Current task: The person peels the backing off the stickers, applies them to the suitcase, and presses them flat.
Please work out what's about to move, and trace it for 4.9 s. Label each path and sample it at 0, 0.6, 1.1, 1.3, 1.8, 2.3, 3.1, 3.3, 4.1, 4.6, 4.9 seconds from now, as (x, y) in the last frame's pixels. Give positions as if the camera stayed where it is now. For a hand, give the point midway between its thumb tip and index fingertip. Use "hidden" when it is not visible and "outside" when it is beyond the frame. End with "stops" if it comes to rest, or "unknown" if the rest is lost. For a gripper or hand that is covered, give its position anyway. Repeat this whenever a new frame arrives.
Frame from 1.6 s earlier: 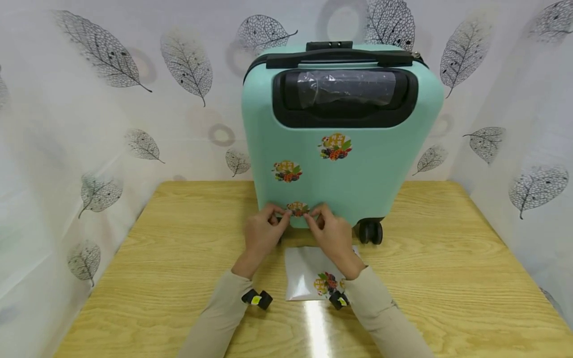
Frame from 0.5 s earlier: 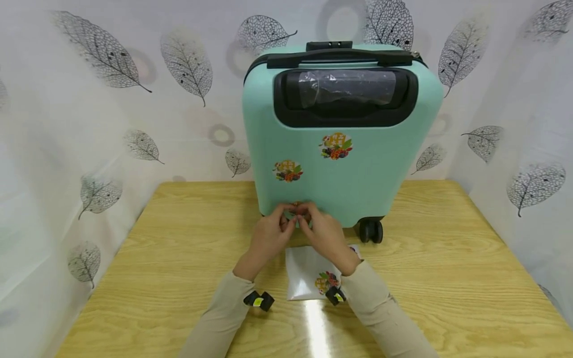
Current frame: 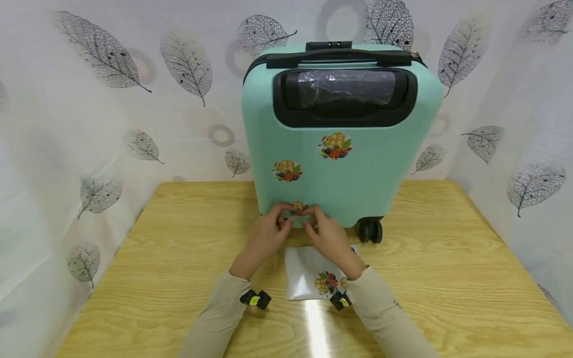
left hand: (293, 215) (295, 224) (301, 235) (302, 242) (300, 262) (303, 282) (313, 285) (316, 284) (323, 282) stops
right hand: (302, 218) (302, 227) (317, 242) (322, 253) (329, 276) (329, 283) (330, 286) (328, 286) stops

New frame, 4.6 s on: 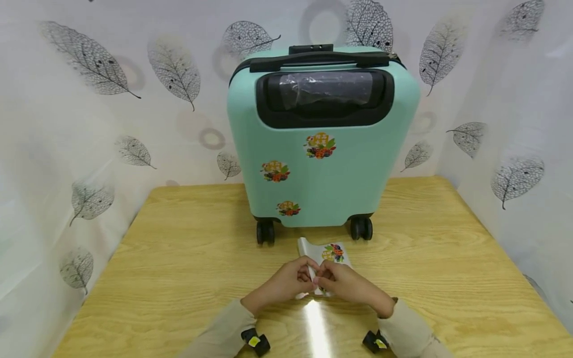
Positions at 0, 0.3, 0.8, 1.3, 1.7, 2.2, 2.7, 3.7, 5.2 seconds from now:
colorful fruit sticker: (321, 285) (321, 286) (320, 285) (319, 280) (320, 282) (323, 280) (328, 277) (343, 265) (350, 230)
left hand: (320, 280) (318, 281) (318, 281) (315, 281) (312, 283) (309, 281) (309, 284) (307, 284) (340, 241)
right hand: (316, 281) (317, 281) (316, 281) (317, 283) (319, 282) (323, 279) (330, 275) (354, 263) (362, 235)

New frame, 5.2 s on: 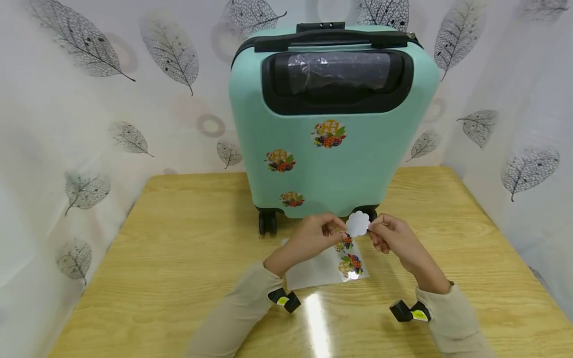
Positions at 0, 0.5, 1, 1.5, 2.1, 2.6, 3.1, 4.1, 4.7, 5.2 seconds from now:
colorful fruit sticker: (357, 224) (353, 223) (352, 224) (351, 223) (347, 223) (348, 221) (346, 221) (341, 211) (342, 204) (341, 205)
left hand: (346, 235) (350, 238) (346, 237) (341, 232) (336, 227) (335, 224) (333, 224) (327, 215) stops
right hand: (369, 229) (365, 229) (363, 230) (361, 228) (369, 226) (360, 227) (356, 226) (351, 215) (352, 210) (351, 210)

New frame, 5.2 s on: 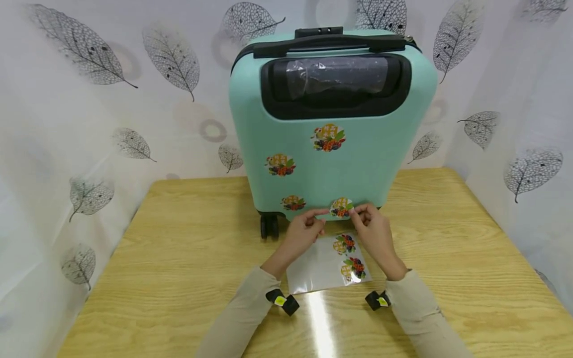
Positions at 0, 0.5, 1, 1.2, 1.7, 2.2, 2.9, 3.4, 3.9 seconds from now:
colorful fruit sticker: (342, 208) (339, 210) (332, 215) (331, 215) (329, 214) (328, 213) stops
left hand: (328, 215) (326, 216) (319, 220) (317, 219) (315, 219) stops
right hand: (352, 213) (350, 216) (343, 221) (341, 221) (340, 221) (338, 218) stops

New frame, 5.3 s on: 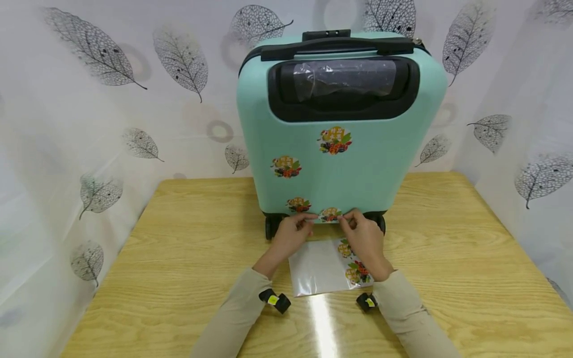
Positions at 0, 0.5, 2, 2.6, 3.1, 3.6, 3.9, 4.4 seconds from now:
left hand: (316, 220) (314, 220) (325, 216) (323, 219) (325, 224) (327, 227) (326, 228) (327, 236)
right hand: (342, 220) (342, 221) (332, 216) (339, 219) (336, 225) (333, 230) (334, 231) (344, 236)

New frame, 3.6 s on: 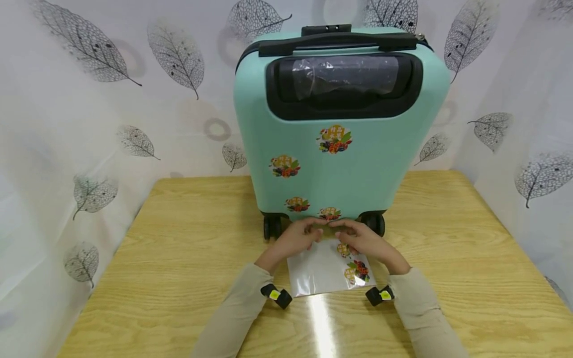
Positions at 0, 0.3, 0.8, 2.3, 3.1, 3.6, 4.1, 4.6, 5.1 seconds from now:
left hand: (326, 226) (325, 227) (326, 236) (334, 256) stops
right hand: (332, 230) (333, 231) (344, 235) (345, 254) (342, 257) (342, 258) (339, 256) stops

